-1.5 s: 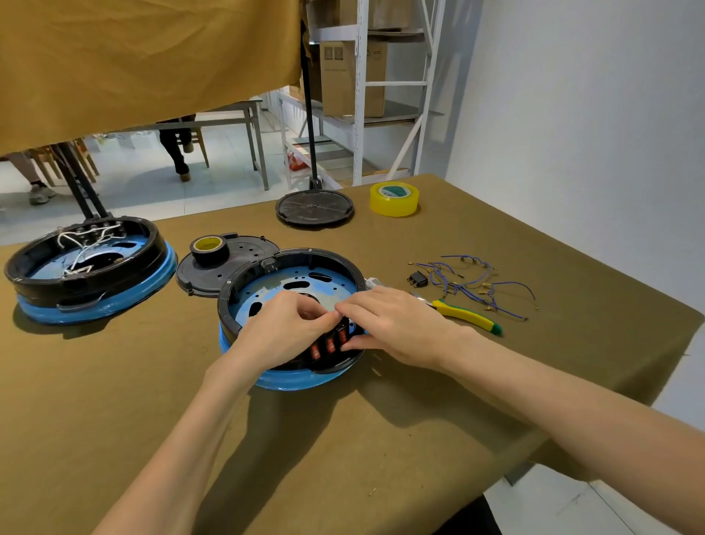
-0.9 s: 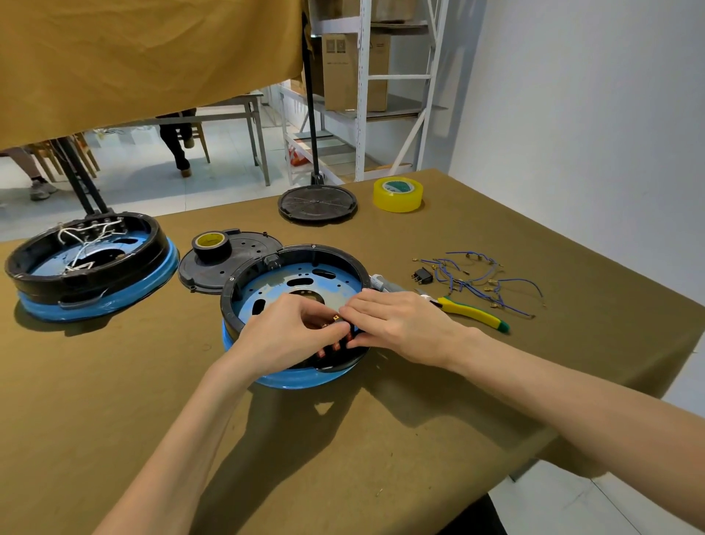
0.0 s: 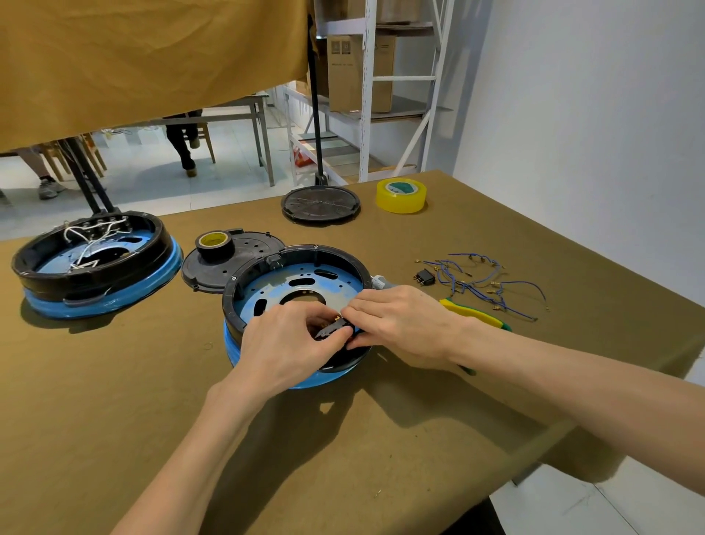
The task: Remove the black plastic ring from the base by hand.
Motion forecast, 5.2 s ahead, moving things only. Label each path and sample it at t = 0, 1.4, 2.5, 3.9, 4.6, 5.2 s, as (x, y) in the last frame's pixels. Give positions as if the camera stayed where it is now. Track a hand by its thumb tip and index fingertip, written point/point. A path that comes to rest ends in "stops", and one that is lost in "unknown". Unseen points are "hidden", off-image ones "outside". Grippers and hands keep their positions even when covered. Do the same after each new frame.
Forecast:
red and black rocker switch: hidden hidden hidden (351, 331) (352, 335) (434, 290)
right hand: (348, 333)/(349, 313) (354, 331)/(350, 301) (353, 332)/(346, 311) (348, 346)/(342, 310) (351, 344)/(358, 325) (419, 290)/(426, 291)

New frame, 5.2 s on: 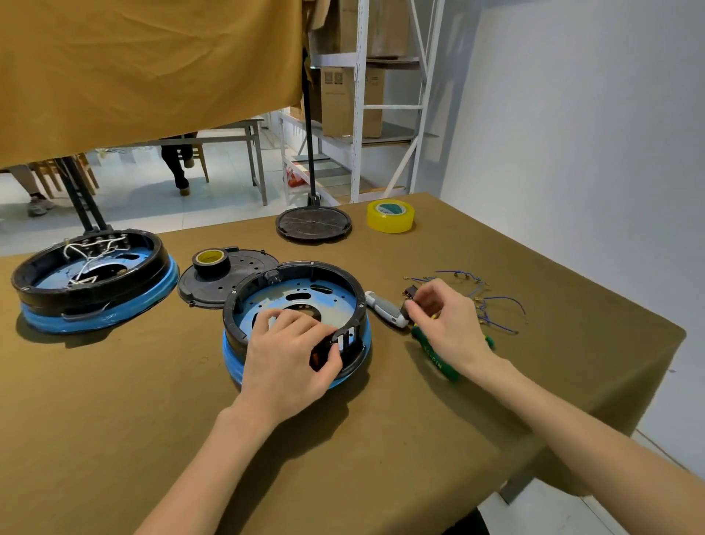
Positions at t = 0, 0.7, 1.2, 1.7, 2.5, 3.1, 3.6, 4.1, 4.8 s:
round blue base with black plastic ring: (296, 325) (295, 326) (291, 328) (295, 327) (303, 326) (307, 325) (311, 324) (310, 320) (292, 338)
red and black rocker switch: hidden hidden (325, 354) (330, 349) (342, 347) (341, 348) (343, 350) (342, 342) (362, 335)
left hand: (335, 344)/(333, 333) (334, 349)/(330, 328) (311, 354)/(313, 328) (325, 345)/(325, 328) (340, 346)/(340, 331) (338, 348)/(342, 339) (342, 347)/(334, 341) (339, 340)/(332, 332) (339, 331)/(325, 337)
right hand: (407, 304)/(414, 305) (433, 299)/(423, 297) (318, 366)/(310, 333) (328, 356)/(328, 336) (341, 359)/(349, 335) (338, 359)/(344, 339) (333, 363)/(355, 343) (334, 352)/(355, 341) (361, 341)/(369, 315)

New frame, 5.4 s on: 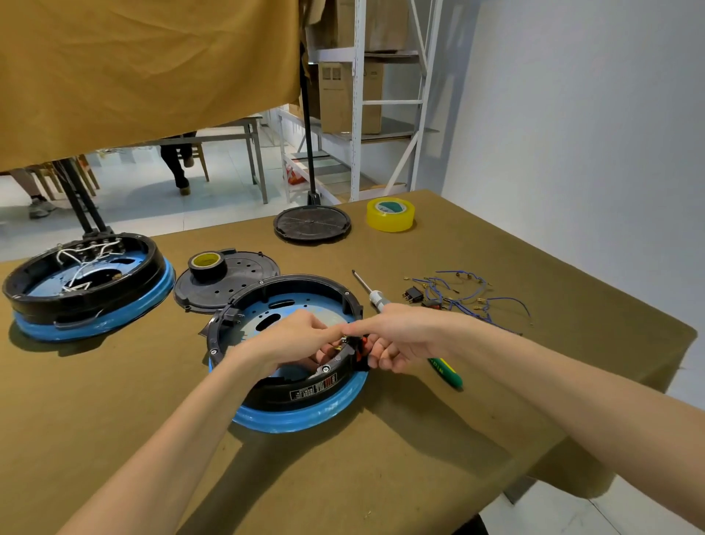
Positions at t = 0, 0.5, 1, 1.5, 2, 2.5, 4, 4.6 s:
left hand: (348, 321)/(335, 353) (348, 334)/(345, 354) (346, 336)/(347, 353) (343, 338)/(344, 354) (344, 338)/(349, 354) (344, 340)/(351, 354) (346, 338)/(353, 351) (353, 348)/(362, 342)
right hand: (339, 328)/(361, 354) (345, 334)/(363, 359) (342, 334)/(369, 358) (348, 333)/(370, 337) (343, 332)/(371, 360) (344, 332)/(370, 360) (365, 345)/(366, 355) (356, 351)/(360, 347)

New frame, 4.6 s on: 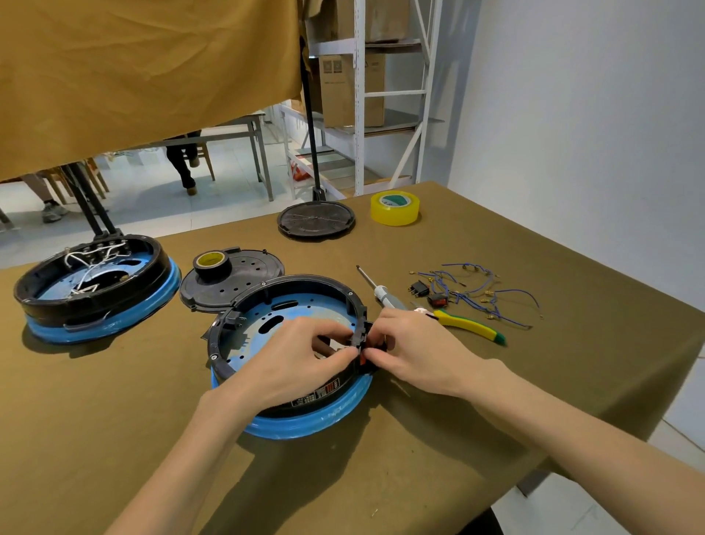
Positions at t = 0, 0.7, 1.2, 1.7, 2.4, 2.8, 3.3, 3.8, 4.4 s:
round blue base with black plastic ring: (289, 353) (284, 336) (284, 332) (285, 333) (285, 333) (284, 333) (288, 333) (285, 336) (283, 336)
red and black rocker switch: (363, 347) (354, 342) (353, 335) (355, 336) (355, 336) (357, 335) (435, 285) stops
red and black rocker switch: (362, 359) (362, 359) (362, 359) (362, 359) (362, 359) (362, 359) (362, 359) (362, 359) (339, 351)
left hand: (357, 345)/(366, 339) (347, 350)/(344, 324) (345, 347)/(355, 323) (345, 350)/(350, 328) (345, 348)/(353, 328) (347, 347)/(355, 329) (347, 346)/(351, 335) (348, 346)/(344, 337) (339, 361)/(333, 351)
right hand: (361, 348)/(365, 344) (356, 339)/(364, 345) (352, 333)/(356, 335) (353, 334)/(355, 334) (352, 335)/(361, 333) (355, 337)/(359, 336) (429, 284)/(434, 282) (371, 337)/(372, 336) (341, 353)/(348, 350)

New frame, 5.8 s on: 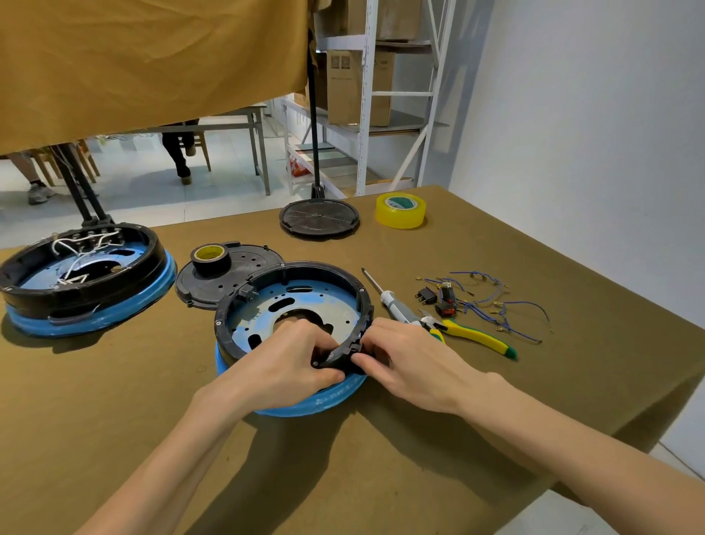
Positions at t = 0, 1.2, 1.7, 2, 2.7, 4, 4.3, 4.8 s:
round blue base with black plastic ring: (294, 336) (298, 338) (297, 345) (297, 345) (297, 344) (313, 387) (317, 384) (305, 359)
red and black rocker switch: (351, 355) hidden hidden (441, 304) stops
left hand: (347, 369)/(344, 373) (359, 358)/(341, 359) (354, 368)/(337, 361) (359, 383)/(336, 361) (359, 379)/(336, 362) (379, 329)/(385, 324) (421, 379)/(399, 354) (365, 329)/(345, 359)
right hand: (353, 351)/(361, 353) (403, 303)/(399, 297) (409, 345)/(417, 316) (428, 347)/(436, 328) (391, 312)/(406, 301) (393, 307)/(400, 295) (389, 313)/(372, 298) (381, 325)/(370, 300)

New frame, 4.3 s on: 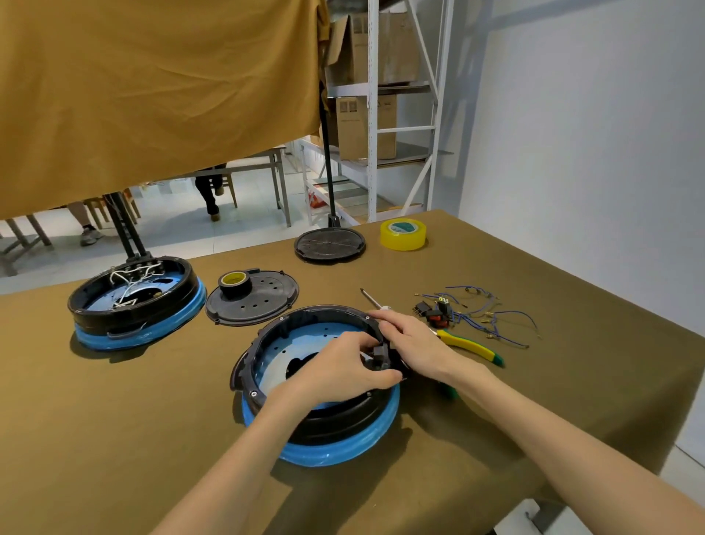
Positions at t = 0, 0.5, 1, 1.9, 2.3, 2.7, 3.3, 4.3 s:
round blue base with black plastic ring: (319, 383) (310, 361) (309, 361) (309, 362) (310, 362) (311, 362) (310, 363) (306, 366)
left hand: (404, 374)/(390, 356) (359, 335)/(343, 362) (363, 339)/(359, 360) (356, 340)/(348, 368) (356, 339)/(351, 366) (358, 338)/(357, 367) (359, 336)/(361, 364) (358, 340)/(355, 371)
right hand: (381, 321)/(368, 310) (374, 332)/(366, 311) (375, 330)/(364, 311) (360, 343)/(361, 310) (359, 341)/(353, 312) (373, 340)/(352, 316) (372, 341)/(351, 317) (370, 342)/(353, 307)

